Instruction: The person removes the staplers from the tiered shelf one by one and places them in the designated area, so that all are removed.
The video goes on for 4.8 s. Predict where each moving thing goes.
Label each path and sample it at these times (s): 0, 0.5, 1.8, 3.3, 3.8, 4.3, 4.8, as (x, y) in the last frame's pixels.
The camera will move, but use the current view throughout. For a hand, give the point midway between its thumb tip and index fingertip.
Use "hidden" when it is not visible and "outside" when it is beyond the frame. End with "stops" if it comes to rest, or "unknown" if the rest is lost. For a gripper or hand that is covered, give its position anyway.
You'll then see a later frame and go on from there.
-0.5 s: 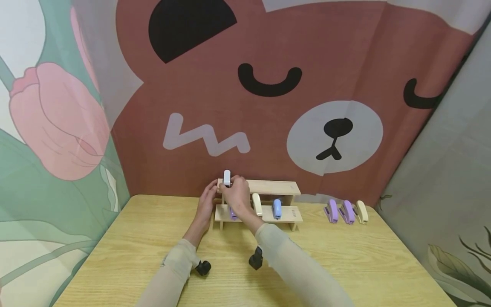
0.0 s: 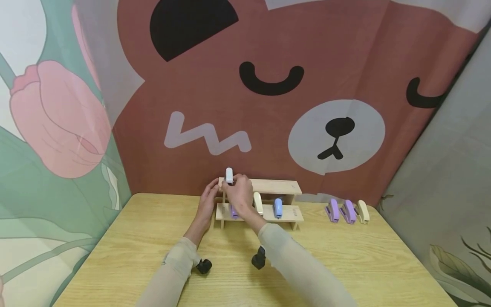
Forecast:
small white stapler: (229, 176) (233, 173) (260, 184) (312, 196) (317, 200) (316, 204) (315, 208)
right hand: (228, 182) (231, 181) (258, 191) (310, 202) (317, 207) (316, 209) (316, 215)

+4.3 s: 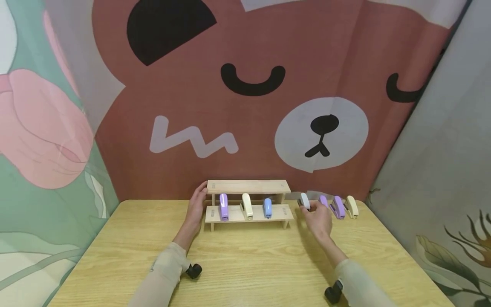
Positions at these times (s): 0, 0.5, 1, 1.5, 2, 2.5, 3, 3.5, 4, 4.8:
right hand: (306, 207) (306, 213) (307, 215) (306, 216) (309, 213) (305, 214) (297, 214) (281, 210) (269, 210) (268, 211)

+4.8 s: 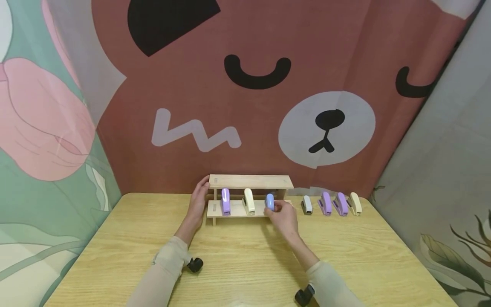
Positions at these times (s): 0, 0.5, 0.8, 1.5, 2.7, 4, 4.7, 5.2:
small blue stapler: (270, 202) (270, 201) (269, 202) (271, 201) (280, 198) (316, 208) (337, 214) (348, 219)
right hand: (271, 207) (272, 207) (272, 207) (274, 206) (282, 202) (318, 213) (340, 221) (354, 226)

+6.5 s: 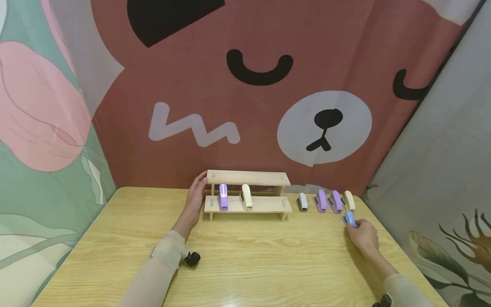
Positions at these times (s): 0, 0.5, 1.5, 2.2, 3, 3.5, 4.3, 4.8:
right hand: (355, 226) (356, 224) (340, 214) (316, 215) (281, 211) (260, 208) (248, 205) (249, 207)

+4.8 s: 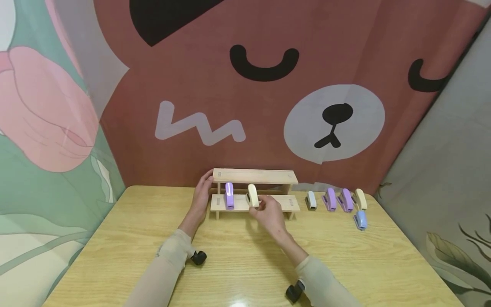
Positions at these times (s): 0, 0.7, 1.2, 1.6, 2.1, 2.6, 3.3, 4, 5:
cream stapler: (252, 195) (252, 197) (255, 195) (259, 197) (273, 201) (289, 206) (310, 207) (329, 210) (347, 216)
right hand: (255, 206) (253, 207) (255, 207) (259, 207) (273, 213) (288, 218) (309, 217) (327, 219) (350, 227)

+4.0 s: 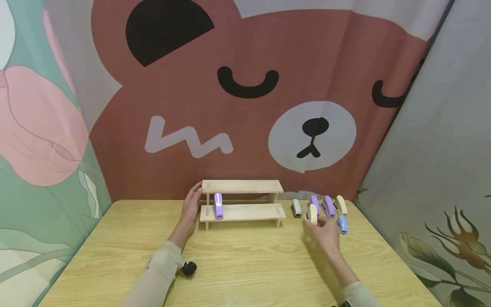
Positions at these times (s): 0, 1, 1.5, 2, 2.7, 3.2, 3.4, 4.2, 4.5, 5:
cream stapler: (312, 214) (329, 219) stops
right hand: (312, 223) (333, 230) (335, 235) (337, 228) (319, 211) (306, 210) (300, 210) (256, 211) (242, 210) (227, 215)

